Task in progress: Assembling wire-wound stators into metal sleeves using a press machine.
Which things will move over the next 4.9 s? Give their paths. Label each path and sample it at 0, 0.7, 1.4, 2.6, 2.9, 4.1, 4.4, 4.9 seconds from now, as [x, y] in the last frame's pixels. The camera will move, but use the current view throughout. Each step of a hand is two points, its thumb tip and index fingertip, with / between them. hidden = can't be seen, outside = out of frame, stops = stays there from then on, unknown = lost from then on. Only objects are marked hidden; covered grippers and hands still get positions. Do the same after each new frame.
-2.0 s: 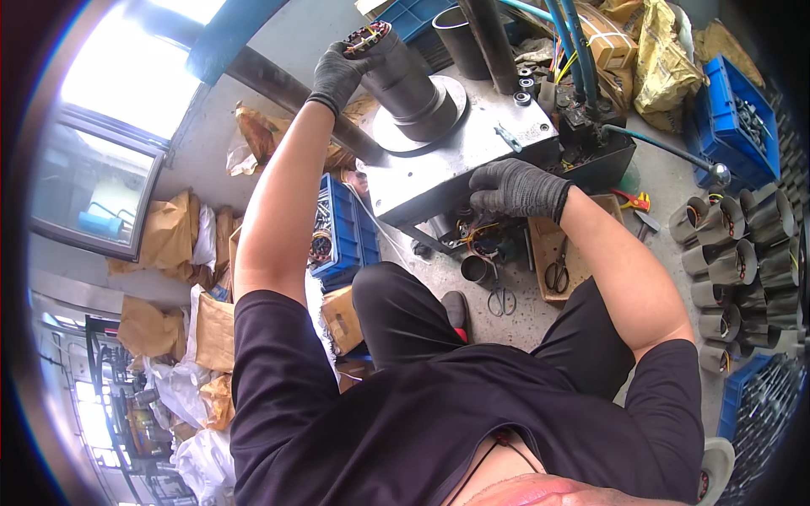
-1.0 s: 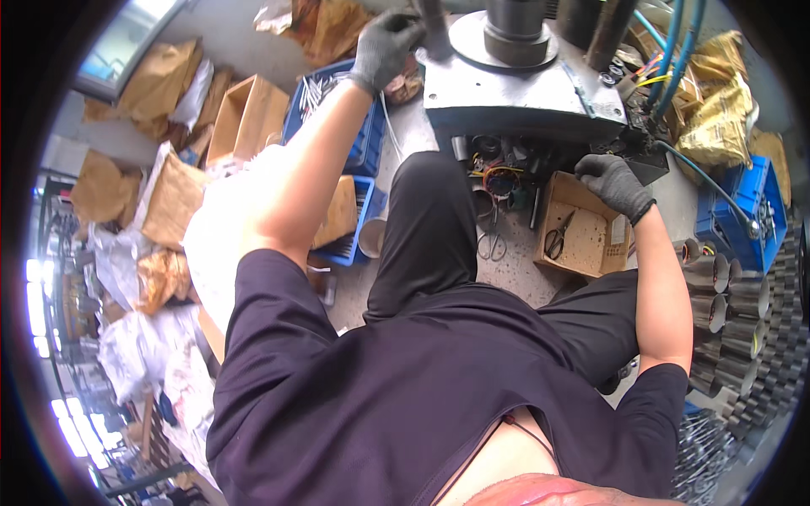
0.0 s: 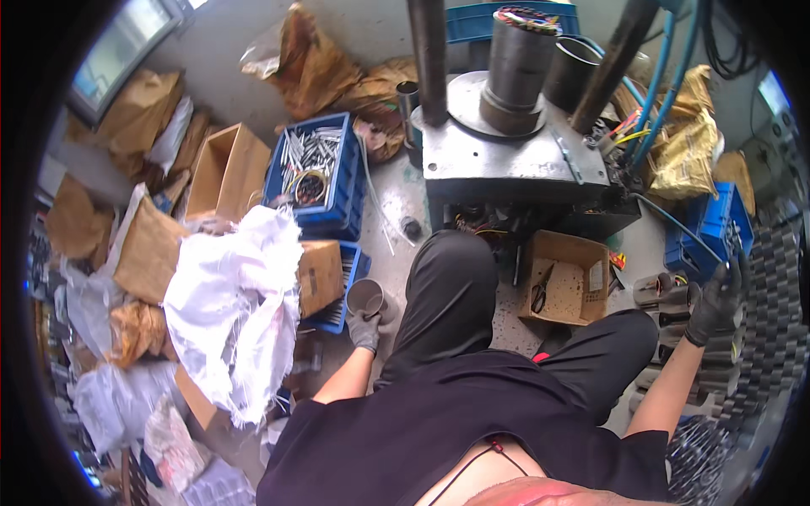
shiny steel sleeve: [371, 301] [568, 50] [603, 11] outside outside stops
press lever with ball knob: [685, 230] [678, 180] [678, 189] [689, 221] [675, 232] [663, 238] stops
left hand: [379, 318]/[369, 315] [460, 107]/[440, 91] outside [528, 5]/outside [517, 123]/[493, 93] [527, 129]/[496, 92] stops
right hand: [725, 264]/[735, 252] [717, 163]/[737, 153] [724, 168]/[741, 167] [721, 203]/[722, 191] [687, 283]/[685, 269] [679, 295]/[682, 300] stops

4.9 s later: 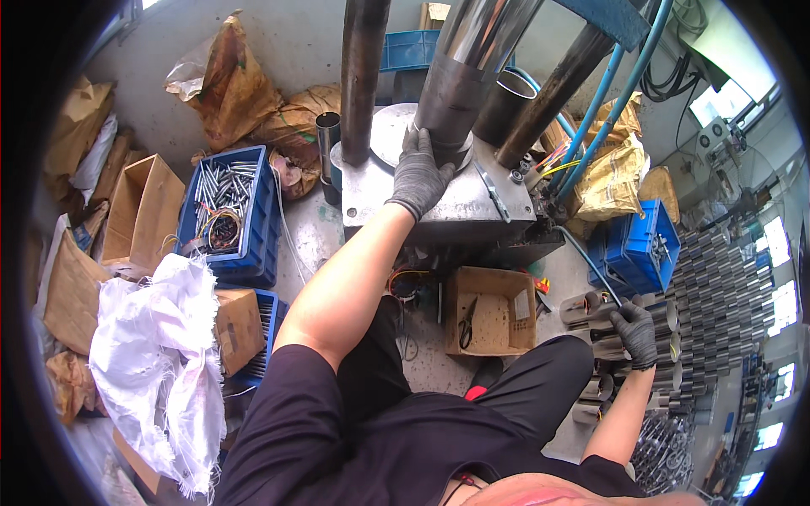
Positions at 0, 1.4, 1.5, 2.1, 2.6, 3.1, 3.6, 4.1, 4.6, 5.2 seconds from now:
dark metal guide cylinder: [452, 101] [449, 112] [451, 115] [450, 120] [448, 122] [446, 124] [447, 124] hidden hidden [443, 126]
right hand: [614, 316]/[617, 320] [615, 314]/[619, 317] [615, 314]/[618, 318] [617, 314]/[617, 314] [628, 297]/[622, 290] [625, 315]/[616, 307] [626, 310]/[618, 299] [625, 314]/[616, 303] [631, 306]/[623, 293] [626, 313]/[616, 304]

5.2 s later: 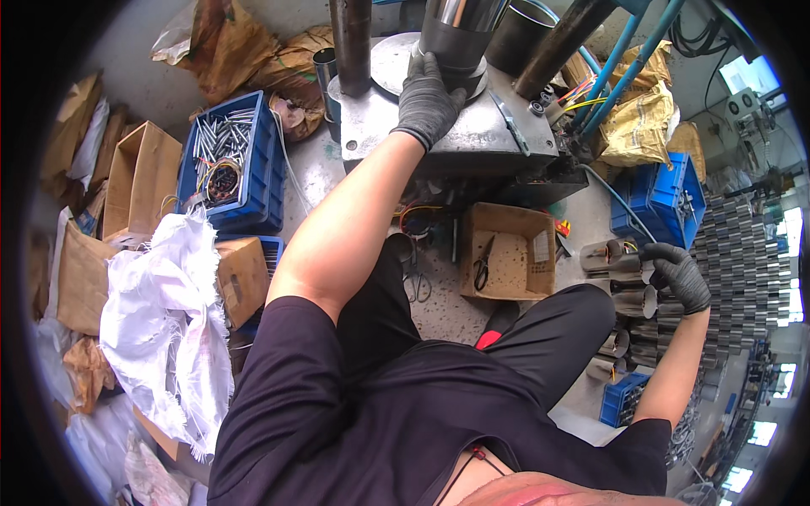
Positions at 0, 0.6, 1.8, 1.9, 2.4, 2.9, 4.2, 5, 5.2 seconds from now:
shiny steel sleeve: [464, 13] [464, 13] [464, 13] [464, 13] [464, 13] [464, 13] outside [504, 141] [513, 151]
dark metal guide cylinder: [453, 47] [454, 46] [515, 74] [515, 74] [515, 74] [515, 74] [479, 46] [488, 82] [495, 89]
press lever with ball knob: [624, 205] [640, 184] [653, 167] hidden hidden hidden hidden [623, 185] [623, 185]
left hand: [462, 92]/[424, 53] [485, 97]/[474, 80] [439, 167]/[463, 147] [388, 152]/[393, 131] [390, 115]/[388, 107] [403, 121]/[409, 104] [444, 47]/[469, 69] [473, 72]/[475, 64] [487, 62]/[464, 63]
right hand: [653, 270]/[642, 258] [698, 182]/[700, 175] [703, 136]/[702, 136] [699, 130]/[698, 129] [692, 129]/[691, 126] [693, 135]/[693, 134] [492, 4]/outside [513, 182]/[512, 184] [527, 176]/[524, 177]

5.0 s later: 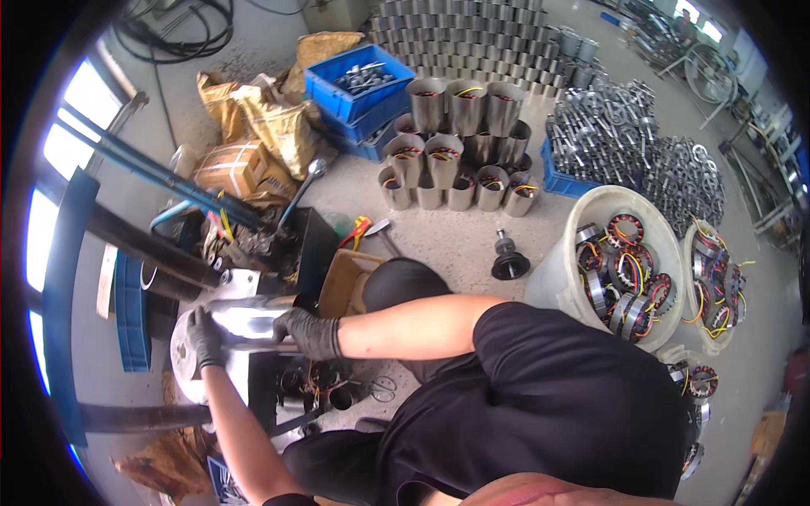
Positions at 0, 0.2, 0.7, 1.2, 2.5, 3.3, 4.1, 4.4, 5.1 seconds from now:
shiny steel sleeve: [251, 323] [261, 312] [309, 299] [503, 206] [459, 192] hidden hidden hidden hidden
dark metal guide cylinder: [206, 329] [215, 313] [228, 316] [257, 298] [257, 300] [220, 310] [180, 337] hidden hidden
left hand: [208, 311]/[203, 307] [203, 293]/[205, 307] [190, 299]/[193, 308] [210, 291]/[208, 288] [207, 301]/[206, 303] [213, 321]/[227, 313] [196, 335]/[200, 329] [192, 352]/[182, 354] [200, 363]/[196, 357]
right hand: [275, 333]/[276, 335] [273, 318]/[273, 321] [313, 306]/[307, 305] [493, 203]/[491, 202] [443, 191]/[445, 186] [219, 303]/[224, 292] [165, 321]/[164, 331] [148, 344]/[136, 344] [339, 389]/[335, 387]

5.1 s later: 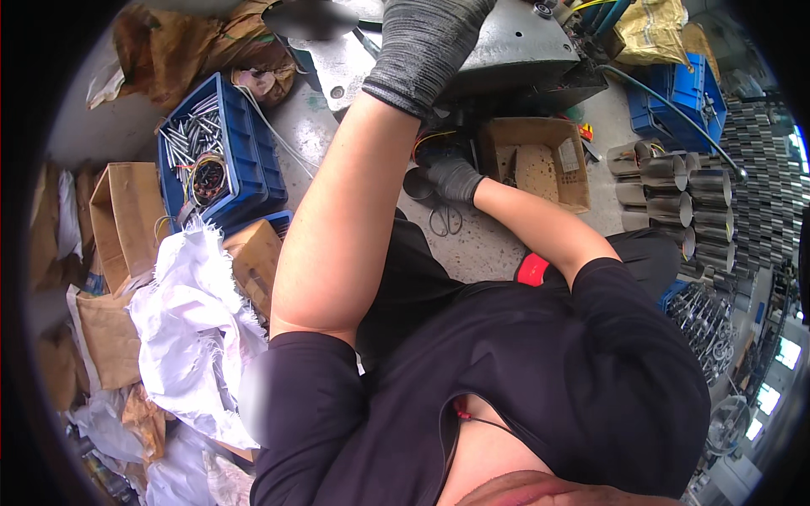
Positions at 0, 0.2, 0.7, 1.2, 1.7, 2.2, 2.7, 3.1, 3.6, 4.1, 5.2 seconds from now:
wire-wound stator: hidden hidden [461, 136] [531, 107] [570, 97] [587, 108] [584, 112] [580, 95] [516, 76] [304, 1] [501, 30]
utility knife: [368, 44] [368, 44] [368, 44] [368, 44] [368, 44] [368, 44] [368, 44] [368, 44] [368, 44] [382, 50] [596, 63]
left hand: outside outside [476, 14]/outside [504, 85]/[495, 53] [543, 81]/[550, 75] [569, 78]/[560, 82] [561, 87]/[555, 87] [530, 84]/[520, 72] [532, 74]/[514, 45] [206, 19]/outside [485, 4]/outside
right hand: [422, 174]/[417, 166] [408, 156]/[403, 151] [478, 129]/[479, 123] [550, 95]/[544, 99] [608, 77]/[596, 78] [613, 86]/[606, 89] [617, 81]/[608, 84] [615, 73]/[605, 80] [520, 52]/[525, 40] [393, 70]/[390, 27] [590, 57]/[586, 50]

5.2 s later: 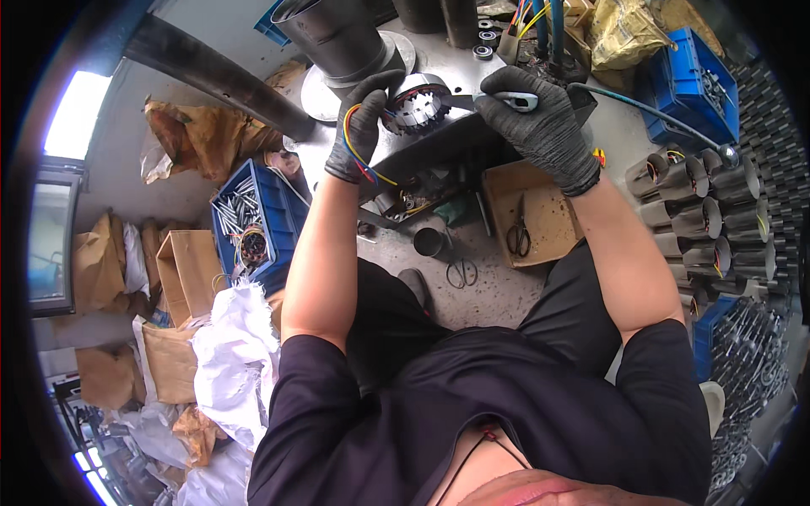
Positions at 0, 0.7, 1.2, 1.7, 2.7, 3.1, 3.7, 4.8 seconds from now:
utility knife: [501, 101] [444, 108] [457, 111] [455, 122] [483, 133] [475, 141] [506, 125] [510, 115]
left hand: [387, 91]/[396, 73] [391, 111]/[390, 83] [422, 128]/[399, 71] [421, 144]/[397, 72] [440, 136]/[413, 77] [447, 138]/[416, 75] [415, 119]/[403, 69] [405, 97]/[393, 67]
right hand: [477, 104]/[482, 95] [421, 118]/[430, 107] [433, 121]/[437, 106] [431, 129]/[436, 115] [467, 142]/[458, 122] [463, 138]/[448, 124] [490, 143]/[489, 131] [496, 126]/[487, 108]

